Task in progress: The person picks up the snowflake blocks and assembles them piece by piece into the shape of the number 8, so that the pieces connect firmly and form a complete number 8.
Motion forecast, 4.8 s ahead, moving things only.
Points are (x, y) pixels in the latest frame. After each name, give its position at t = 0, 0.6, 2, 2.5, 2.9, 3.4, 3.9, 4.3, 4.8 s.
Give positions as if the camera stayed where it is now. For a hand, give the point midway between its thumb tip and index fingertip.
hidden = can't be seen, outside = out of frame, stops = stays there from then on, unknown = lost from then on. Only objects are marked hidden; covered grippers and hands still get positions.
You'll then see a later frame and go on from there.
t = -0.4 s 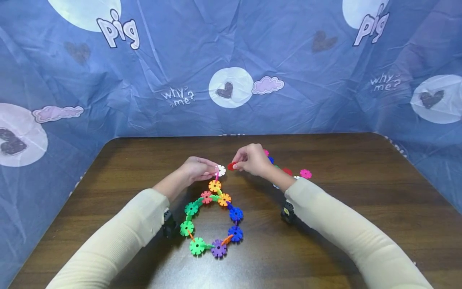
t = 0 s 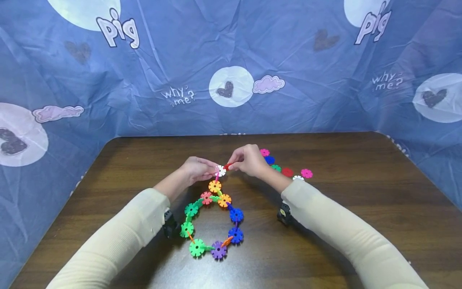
multicolored snowflake block ring assembly: (207, 197) (208, 201) (199, 207) stops
red snowflake block: (227, 167) (226, 168) (215, 173) (216, 172) (217, 172) stops
white snowflake block: hidden hidden (278, 183) (272, 180) (248, 178) (231, 169) (232, 166) (230, 168) (228, 170)
left hand: (217, 167) (218, 170) (208, 174) (209, 173) (211, 173) stops
right hand: (226, 165) (224, 167) (271, 182) (266, 179) (245, 175) (229, 166) (231, 163) (229, 164) (228, 167)

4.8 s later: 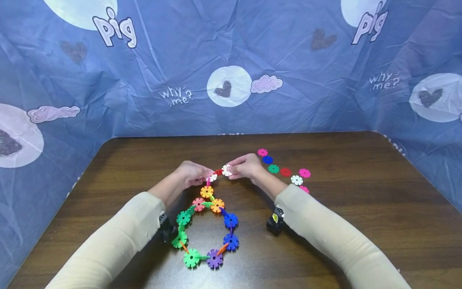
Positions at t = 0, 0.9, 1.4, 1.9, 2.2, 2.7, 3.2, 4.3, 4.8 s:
multicolored snowflake block ring assembly: (199, 205) (198, 203) (197, 200) (212, 207) (230, 212) stops
white snowflake block: (227, 170) (225, 167) (220, 164) (219, 167) (220, 171) (223, 170) (223, 168) (225, 168) (227, 168)
left hand: (212, 172) (210, 171) (207, 168) (208, 173) (213, 181) (214, 179) (214, 177) (218, 166) (223, 164)
right hand: (226, 167) (224, 163) (219, 195) (234, 200) (246, 197) (246, 197) (235, 174) (227, 165) (231, 162)

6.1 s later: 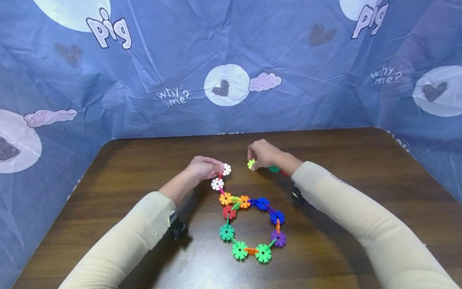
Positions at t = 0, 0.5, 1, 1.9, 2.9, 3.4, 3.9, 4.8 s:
multicolored snowflake block ring assembly: (230, 213) (230, 212) (230, 214) (233, 218) (233, 218) (233, 219) stops
lime yellow snowflake block: (252, 165) (238, 165) (234, 167) (233, 170) (231, 167) (232, 169) stops
coral red snowflake block: (287, 170) (287, 170) (287, 170) (287, 170) (287, 170) (286, 169) (258, 165) (243, 169)
right hand: (247, 164) (237, 164) (232, 166) (231, 170) (266, 158) (282, 167) (257, 163) (241, 165)

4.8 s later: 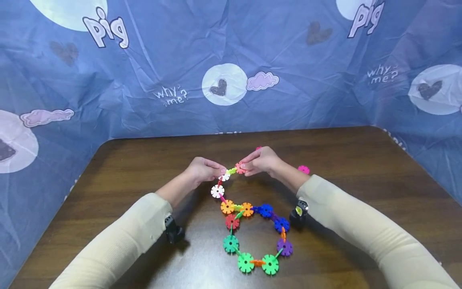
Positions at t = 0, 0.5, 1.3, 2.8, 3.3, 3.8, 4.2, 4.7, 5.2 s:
multicolored snowflake block ring assembly: (232, 222) (233, 223) (229, 228) (227, 225) (227, 226) (227, 226) (228, 226) (231, 228) (232, 232)
red snowflake block: (220, 182) (221, 183) (207, 194) (207, 192) (207, 192) (207, 191) (209, 191) (210, 193) (208, 197)
white snowflake block: (224, 176) (225, 176) (208, 185) (207, 182) (207, 183) (208, 182) (209, 182) (209, 184) (207, 188)
lime yellow snowflake block: (232, 171) (231, 170) (214, 178) (214, 176) (215, 176) (214, 175) (215, 175) (215, 176) (213, 180)
coral red snowflake block: (241, 168) (238, 168) (222, 173) (220, 171) (221, 171) (221, 170) (221, 170) (221, 171) (219, 176)
blue snowflake block: (267, 158) (267, 158) (267, 158) (266, 157) (258, 157) (233, 167) (229, 168) (227, 169) (225, 171)
right hand: (239, 165) (236, 164) (221, 168) (264, 157) (255, 155) (234, 166) (230, 168) (228, 169) (227, 170)

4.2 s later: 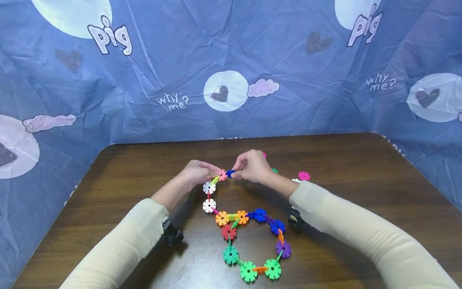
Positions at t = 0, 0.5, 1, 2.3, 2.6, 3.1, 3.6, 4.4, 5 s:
coral red snowflake block: (222, 175) (222, 177) (220, 181) (214, 180) (215, 180) (215, 180) (216, 181) (217, 182) (213, 180)
blue snowflake block: (230, 173) (228, 174) (226, 176) (222, 175) (222, 175) (222, 175) (223, 175) (223, 177) (219, 175)
green snowflake block: (275, 171) (275, 171) (275, 171) (269, 173) (258, 173) (237, 172) (232, 173) (231, 175) (227, 171)
right hand: (231, 173) (229, 174) (228, 175) (264, 171) (254, 170) (235, 169) (230, 169) (229, 172) (230, 168)

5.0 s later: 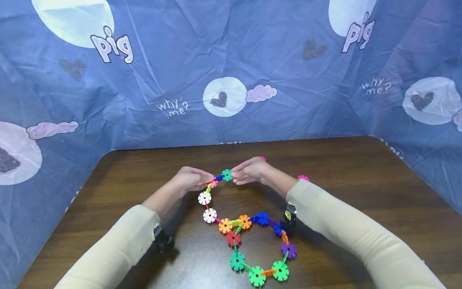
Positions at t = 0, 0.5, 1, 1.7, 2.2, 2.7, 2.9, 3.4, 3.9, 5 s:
multicolored snowflake block ring assembly: (234, 238) (232, 240) (232, 241) (230, 241) (230, 241) (230, 241) (231, 242) (232, 241) (233, 242) (244, 247)
red snowflake block: (207, 207) (206, 210) (205, 210) (201, 211) (200, 212) (200, 212) (201, 214) (201, 213) (202, 214) (209, 220)
white snowflake block: (204, 198) (203, 202) (202, 201) (198, 203) (197, 203) (198, 204) (198, 205) (197, 205) (198, 206) (204, 212)
lime yellow snowflake block: (209, 189) (206, 193) (205, 192) (202, 193) (201, 194) (201, 194) (202, 195) (201, 195) (201, 195) (206, 202)
coral red snowflake block: (213, 184) (210, 185) (209, 185) (205, 186) (204, 187) (204, 187) (204, 189) (203, 187) (203, 188) (206, 194)
blue snowflake block: (219, 178) (217, 181) (216, 180) (212, 180) (211, 181) (212, 181) (212, 183) (210, 182) (210, 181) (212, 187)
green snowflake block: (227, 175) (225, 178) (224, 178) (220, 178) (218, 178) (219, 178) (219, 179) (218, 178) (217, 178) (219, 182)
pink snowflake block: (263, 159) (263, 159) (263, 159) (260, 160) (259, 160) (252, 170) (239, 175) (228, 178) (226, 176) (225, 179)
left hand: (212, 177) (209, 177) (221, 170) (219, 173) (217, 173) (219, 173) (219, 174) (216, 173) (216, 173) (216, 177)
right hand: (230, 172) (228, 176) (227, 173) (239, 159) (254, 160) (249, 168) (238, 172) (226, 177) stops

